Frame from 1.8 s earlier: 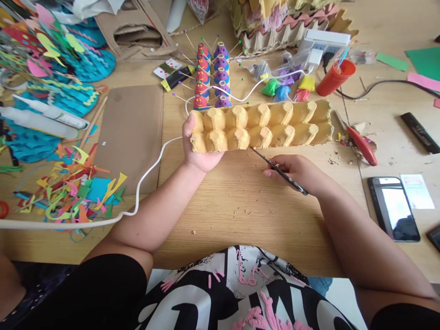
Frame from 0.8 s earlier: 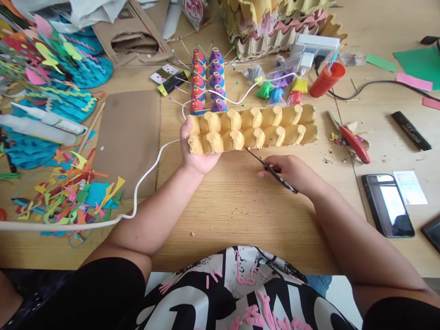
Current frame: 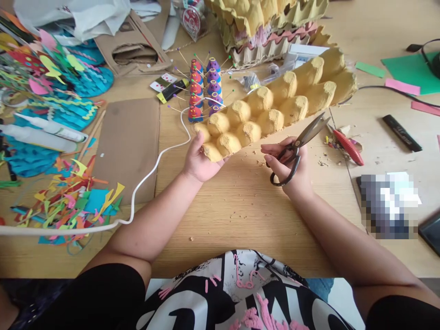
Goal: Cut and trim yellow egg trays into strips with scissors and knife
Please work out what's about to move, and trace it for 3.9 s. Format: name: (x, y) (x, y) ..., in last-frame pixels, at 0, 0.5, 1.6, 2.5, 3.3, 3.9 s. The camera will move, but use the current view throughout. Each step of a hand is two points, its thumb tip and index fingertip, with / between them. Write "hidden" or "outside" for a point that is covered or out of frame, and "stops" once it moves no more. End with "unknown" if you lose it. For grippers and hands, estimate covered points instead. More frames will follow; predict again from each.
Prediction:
yellow egg tray strip: (269, 105) (285, 107) (296, 103) (289, 119) (271, 135) (259, 146)
black-handled scissors: (296, 146) (310, 144) (319, 144) (323, 143) (308, 147) (298, 148)
left hand: (204, 125)/(222, 119) (227, 146)/(239, 124) (231, 156)/(241, 132) (223, 148)/(237, 126) (215, 126)/(240, 130) (219, 144)/(244, 147)
right hand: (265, 156)/(282, 146) (279, 147)/(290, 138) (288, 146)/(302, 132) (306, 133)/(310, 135) (292, 142)/(296, 142) (277, 152)/(276, 144)

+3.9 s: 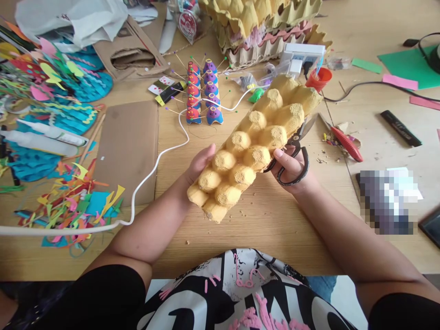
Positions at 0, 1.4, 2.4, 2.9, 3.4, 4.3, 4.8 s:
yellow egg tray strip: (256, 145) (236, 117) (239, 121) (238, 123) (236, 126) (241, 152) (228, 142)
black-handled scissors: (294, 145) (271, 159) (272, 158) (270, 159) (268, 158) (300, 141) (297, 144)
left hand: (216, 143)/(241, 146) (210, 151)/(229, 144) (212, 147)/(229, 138) (213, 144)/(228, 142) (212, 140)/(227, 135) (208, 136)/(236, 144) (218, 135)/(230, 134)
right hand: (274, 150)/(273, 142) (258, 157)/(266, 170) (257, 160)/(265, 169) (255, 160)/(265, 167) (254, 160)/(265, 167) (285, 136)/(289, 138) (278, 143)/(286, 147)

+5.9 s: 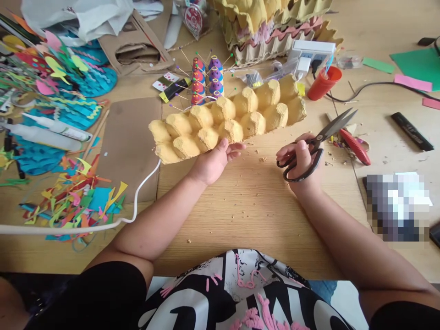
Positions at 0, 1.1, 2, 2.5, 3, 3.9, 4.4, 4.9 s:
yellow egg tray strip: (228, 120) (226, 125) stops
black-handled scissors: (315, 142) (270, 169) (268, 168) (267, 170) (266, 170) (265, 171) (264, 172) (257, 173)
left hand: (228, 137)/(233, 134) (229, 142)/(235, 141) (229, 141)/(236, 143) (229, 141)/(235, 139) (228, 141)/(233, 135) (228, 137)/(231, 138) (227, 136)/(231, 137) (224, 131)/(227, 135)
right hand: (297, 140)/(296, 145) (255, 175)/(272, 181) (254, 175)/(269, 180) (253, 176)/(264, 181) (253, 177)/(262, 180) (252, 177)/(262, 180) stops

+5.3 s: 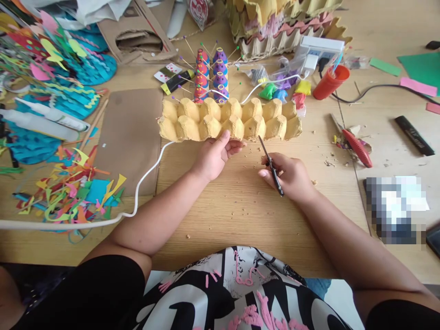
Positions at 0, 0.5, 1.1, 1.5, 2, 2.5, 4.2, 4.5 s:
yellow egg tray strip: (230, 120) (230, 120) (215, 116) (218, 125) (222, 132) (222, 130) hidden (228, 132)
black-handled scissors: (270, 163) (273, 163) (275, 158) stops
left hand: (231, 126)/(234, 136) (234, 130)/(237, 138) (223, 124)/(230, 126) (235, 138)/(236, 131) (243, 153)/(243, 144) (238, 151)/(241, 143) unknown
right hand: (256, 174)/(264, 168) (256, 174)/(263, 166) (266, 156)/(265, 168) (264, 157)/(265, 168) (266, 156)/(265, 166) (267, 157)/(262, 167) (266, 155)/(267, 164) (264, 154)/(266, 164)

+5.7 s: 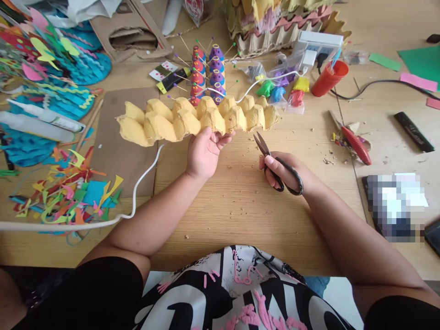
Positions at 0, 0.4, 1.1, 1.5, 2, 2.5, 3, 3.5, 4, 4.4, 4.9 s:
black-handled scissors: (270, 160) (267, 166) (262, 165) (263, 165) (261, 170) stops
left hand: (209, 122)/(214, 138) (206, 121)/(215, 133) (204, 120)/(213, 133) (201, 121)/(212, 133) (195, 115)/(212, 110) (196, 112)/(212, 107) (194, 112)/(213, 107) (196, 113)/(212, 106) (199, 116)/(214, 110) (198, 117)/(214, 111) (198, 117)/(211, 108)
right hand: (264, 157)/(262, 170) (257, 168)/(262, 178) (254, 169)/(265, 180) (252, 171)/(261, 178) (246, 176)/(259, 181) (246, 178)/(259, 181) (248, 179)/(261, 182) (247, 176)/(262, 181) stops

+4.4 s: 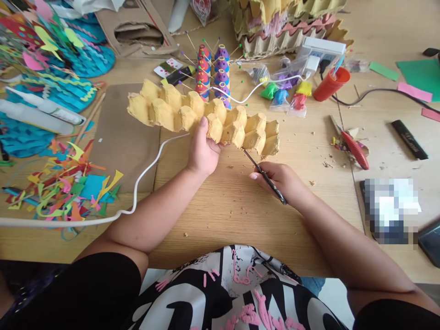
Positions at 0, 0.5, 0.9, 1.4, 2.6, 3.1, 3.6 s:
yellow egg tray strip: (204, 116) (204, 117) (203, 117) (200, 118) hidden (225, 129) (229, 134)
black-handled scissors: (261, 171) (261, 170) (264, 170) (280, 156) (281, 154) (290, 149) (291, 149)
right hand: (247, 174)/(261, 181) (247, 175)/(261, 182) (251, 185)/(261, 183) (266, 160)/(267, 160) (272, 148)/(266, 161) (279, 145)/(275, 155) (282, 144)/(277, 153)

